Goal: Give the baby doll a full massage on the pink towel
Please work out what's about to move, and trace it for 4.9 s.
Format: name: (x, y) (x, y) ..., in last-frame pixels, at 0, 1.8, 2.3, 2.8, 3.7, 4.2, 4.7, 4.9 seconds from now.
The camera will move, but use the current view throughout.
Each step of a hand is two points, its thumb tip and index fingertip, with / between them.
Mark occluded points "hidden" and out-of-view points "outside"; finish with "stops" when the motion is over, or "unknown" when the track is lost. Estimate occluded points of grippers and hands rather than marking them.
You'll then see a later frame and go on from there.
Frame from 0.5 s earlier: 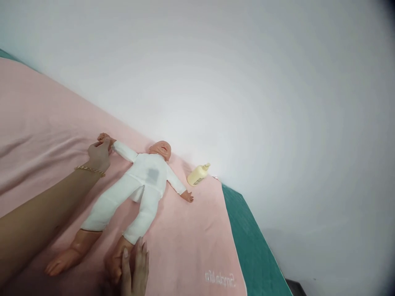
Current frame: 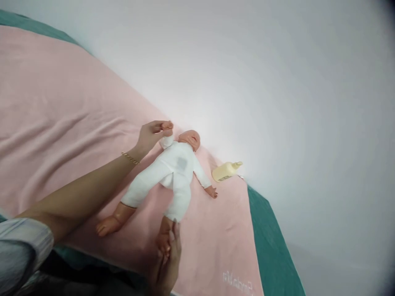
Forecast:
left hand: (172, 135)/(172, 129) (144, 122)/(146, 127) (147, 120)/(146, 125) (176, 151)/(180, 145) unknown

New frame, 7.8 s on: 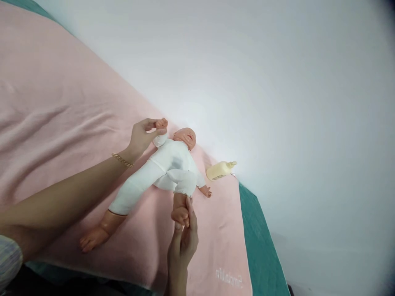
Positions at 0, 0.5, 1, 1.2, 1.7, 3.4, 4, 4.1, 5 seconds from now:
right hand: (179, 222)/(190, 202) (147, 252)/(157, 233) (153, 251)/(164, 229) (179, 219)/(190, 203) (186, 192)/(194, 178) (169, 238)/(178, 220) (182, 197)/(192, 182) (182, 199)/(192, 184) (150, 254)/(154, 238)

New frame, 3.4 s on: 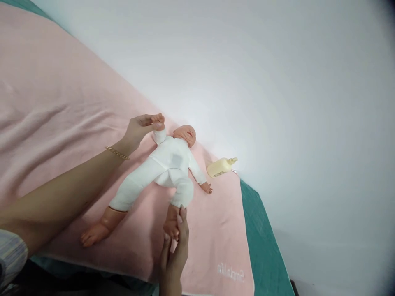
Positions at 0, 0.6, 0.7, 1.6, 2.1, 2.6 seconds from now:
left hand: (162, 125)/(160, 122) (172, 155)/(176, 149) (172, 154)/(176, 147) unknown
right hand: (169, 234)/(179, 215) (182, 194)/(191, 178) (182, 195)/(191, 180) (152, 249)/(155, 234) (167, 240)/(174, 223) (184, 198)/(192, 183)

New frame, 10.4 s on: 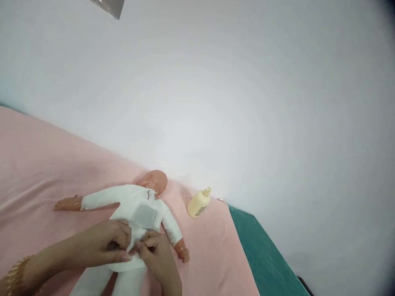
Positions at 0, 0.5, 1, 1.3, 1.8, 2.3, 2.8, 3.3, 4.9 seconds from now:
right hand: (136, 242)/(128, 258) (142, 232)/(132, 240) (148, 225)/(138, 230) (149, 222)/(139, 229) (156, 200)/(148, 206) (154, 203)/(148, 203) (154, 205)/(148, 200) (152, 204)/(149, 197) (134, 241)/(129, 249)

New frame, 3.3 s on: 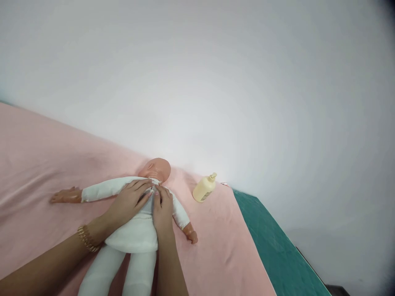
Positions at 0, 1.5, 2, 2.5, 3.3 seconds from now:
left hand: (150, 192)/(154, 186) (129, 234)/(132, 243) (137, 221)/(136, 230) unknown
right hand: (158, 193)/(154, 186) (142, 230)/(137, 237) (146, 221)/(140, 230) (152, 209)/(147, 219) (159, 192)/(151, 199)

